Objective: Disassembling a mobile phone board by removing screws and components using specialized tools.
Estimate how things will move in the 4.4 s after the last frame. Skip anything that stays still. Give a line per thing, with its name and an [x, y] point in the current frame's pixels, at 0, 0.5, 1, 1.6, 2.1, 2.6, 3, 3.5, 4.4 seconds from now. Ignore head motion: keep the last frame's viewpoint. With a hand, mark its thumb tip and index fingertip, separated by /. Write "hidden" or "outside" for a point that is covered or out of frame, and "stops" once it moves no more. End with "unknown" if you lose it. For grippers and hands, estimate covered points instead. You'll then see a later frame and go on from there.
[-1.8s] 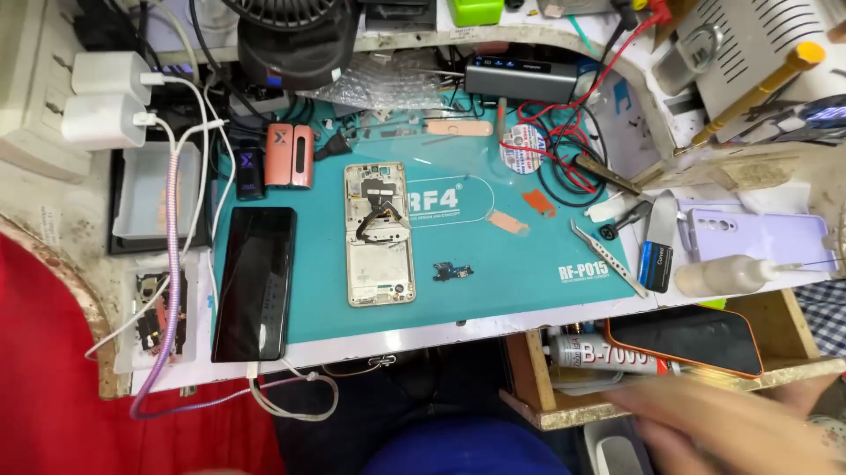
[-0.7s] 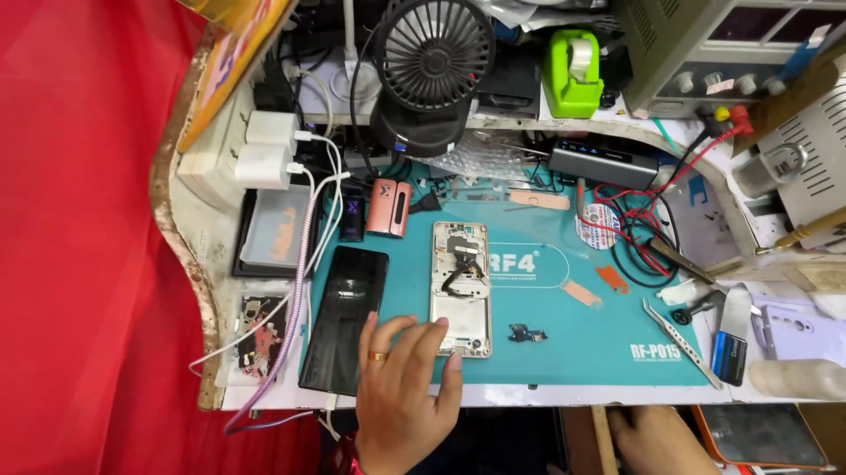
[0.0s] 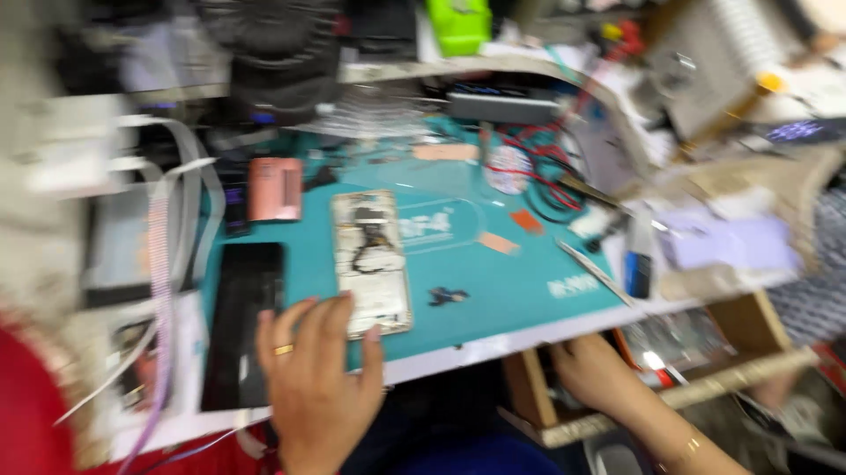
flux syringe with black plunger: hidden hidden [619, 356] [659, 399] [512, 323] [504, 283] [508, 248] [553, 241] [516, 227]
left hand: [370, 325]/[354, 300] [373, 325]/[345, 306] [378, 325]/[348, 303] [412, 386]/[406, 347] [489, 457]/[396, 251] [489, 292]/[477, 277] [485, 259]/[474, 242] [456, 322]/[443, 278] [440, 308]/[429, 299]
right hand: [552, 334]/[542, 315] [566, 348]/[581, 391] [629, 380]/[637, 366] [726, 417]/[696, 390] [536, 358]/[507, 338] [557, 302]/[462, 224] [576, 201]/[500, 198] [618, 166]/[558, 206] [552, 174]/[507, 218]

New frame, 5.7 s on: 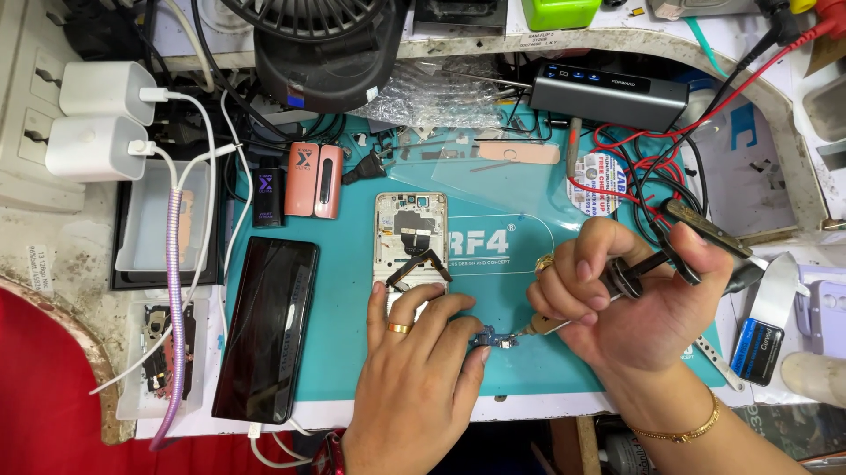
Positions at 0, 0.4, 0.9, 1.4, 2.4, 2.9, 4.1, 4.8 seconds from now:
flux syringe with black plunger: [601, 289] [604, 285] [601, 284] [576, 289] [806, 333] [641, 178] hidden hidden
left hand: [484, 349]/[477, 335] [482, 344]/[472, 331] [493, 383]/[480, 367] [484, 384]/[481, 351] [484, 388]/[483, 348] [459, 466]/[470, 422] [323, 433]/[323, 424] [310, 455]/[320, 422]
right hand: [680, 231]/[596, 281] [678, 227]/[595, 278] [683, 233]/[604, 266] [655, 233]/[579, 270] outside [671, 245]/[649, 165] outside unknown

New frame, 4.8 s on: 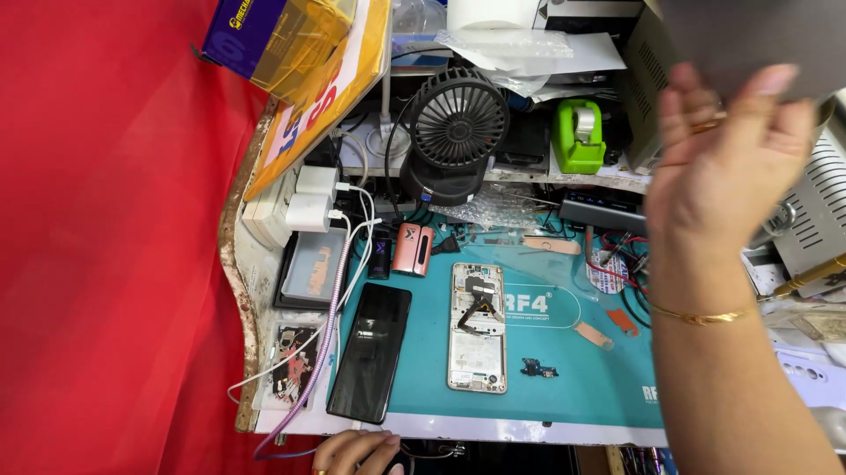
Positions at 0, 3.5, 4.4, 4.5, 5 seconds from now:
black and grey baseball cap: [747, 46] [422, 332] outside outside outside
left hand: [395, 460]/[399, 438] [427, 384]/[406, 380] [394, 409]/[405, 338] [346, 411]/[358, 346] [312, 429]/[317, 377]
right hand: [778, 72]/[761, 66] outside/[636, 328] [619, 44]/outside [639, 19]/outside [581, 13]/[586, 3]

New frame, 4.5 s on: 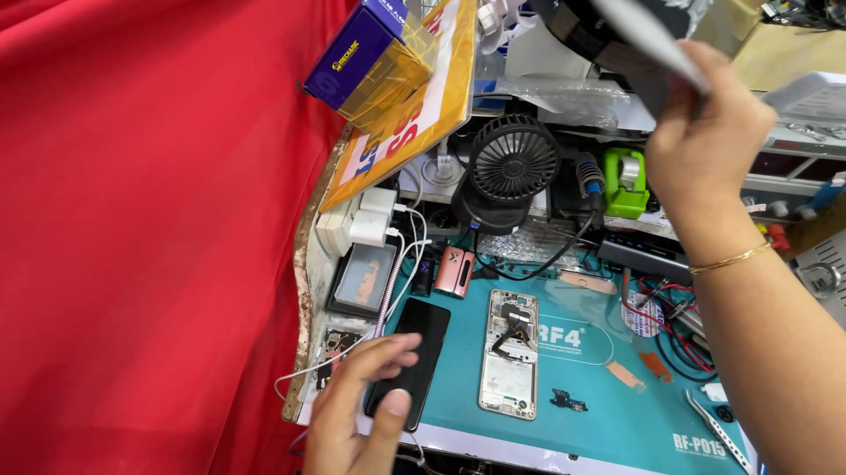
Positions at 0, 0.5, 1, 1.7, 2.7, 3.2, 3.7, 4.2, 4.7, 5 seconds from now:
black and grey baseball cap: [621, 37] [570, 55] [591, 74] stops
blue-handled soldering iron: [591, 181] [591, 181] [591, 181] [606, 174] [607, 189] stops
black power cord with plug: [485, 272] [485, 272] [485, 272] [486, 277] [517, 274] [515, 277] [488, 235] [484, 220] [486, 251] [456, 252]
pink vape device: [455, 272] [455, 272] [455, 272] [455, 272] [473, 279] [477, 267] [453, 277] stops
black vape device: [423, 274] [423, 274] [423, 274] [423, 274] [423, 274] [443, 283] [446, 309] stops
left hand: [400, 393]/[410, 343] [359, 413]/[364, 370] [345, 414]/[348, 370] [476, 328]/[480, 311] [531, 303]/[535, 293] [509, 258]/[525, 265] [576, 299]/[581, 311] [450, 238]/[493, 228] [524, 259]/[529, 277] [493, 265]/[506, 265]
right hand: [682, 86]/[674, 46] [629, 73]/[634, 65] [647, 101]/[687, 140] [527, 285]/[525, 287] [525, 267]/[519, 267] [583, 321]/[565, 310] [502, 233]/[505, 243] [620, 213]/[608, 233] [524, 250]/[510, 229] [468, 263]/[457, 230]

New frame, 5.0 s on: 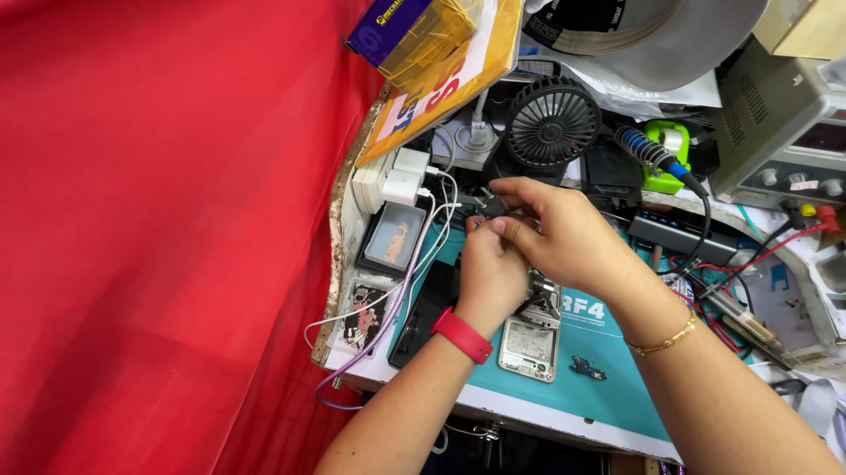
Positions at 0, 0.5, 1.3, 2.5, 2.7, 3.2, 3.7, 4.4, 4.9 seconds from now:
black power cord with plug: [489, 207] [453, 151] [443, 156] [455, 167] [445, 154] [434, 168] [423, 163] stops
white USB charger: [411, 162] [410, 160] [409, 163] [401, 250] stops
left hand: [523, 226]/[537, 227] [381, 323]/[384, 304] [321, 374]/[323, 358] [360, 356]/[362, 336] [356, 356]/[359, 338] [324, 324]/[319, 307] [342, 252]/[329, 225] [512, 305]/[515, 286] [547, 363]/[532, 355]
right hand: [500, 219]/[491, 187] [427, 156]/[458, 173] [421, 156]/[435, 172] [451, 176]/[461, 169] [463, 170]/[467, 176] [448, 165]/[438, 174] [435, 164]/[426, 168] [671, 319]/[672, 322] [625, 347]/[618, 336]

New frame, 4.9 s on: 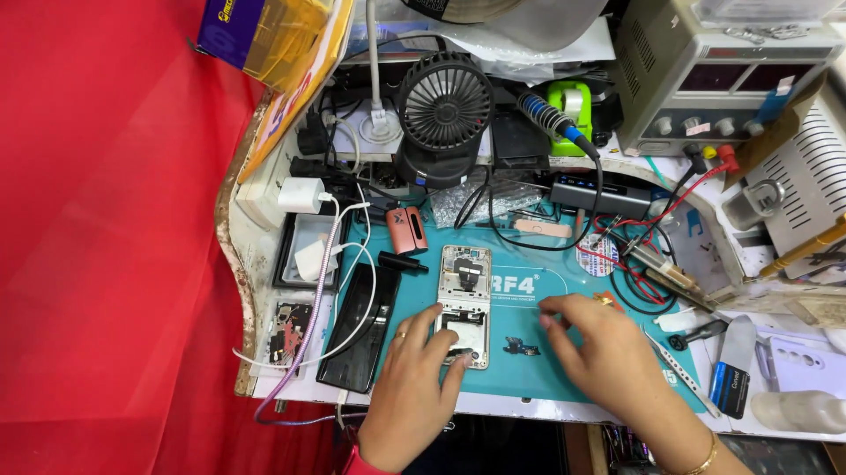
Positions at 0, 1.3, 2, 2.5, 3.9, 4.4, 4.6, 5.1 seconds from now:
opened white phone chassis: [464, 306] [465, 306] [463, 319] [461, 320] [487, 321] stops
small blue circuit board: [521, 347] [521, 347] [521, 347] [521, 349] [541, 310] stops
curved metal tweezers: [681, 371] [661, 359] [670, 367] stops
translucent needle-tip squeeze bottle: [798, 412] [798, 412] [798, 412] [798, 412] [783, 407] [581, 361] [572, 355] [610, 356]
left hand: [467, 356]/[456, 349] [451, 341]/[434, 297] [469, 363]/[432, 298] [468, 368]/[425, 306] [481, 385]/[470, 368] [445, 360]/[462, 337] [443, 359]/[461, 337] [443, 350]/[459, 335]
right hand: [546, 323]/[540, 312] [666, 368]/[663, 346] [601, 368]/[594, 339] [532, 361]/[536, 351] [754, 414]/[771, 407] [594, 380]/[564, 346] [591, 375]/[562, 345] [622, 386]/[624, 346]

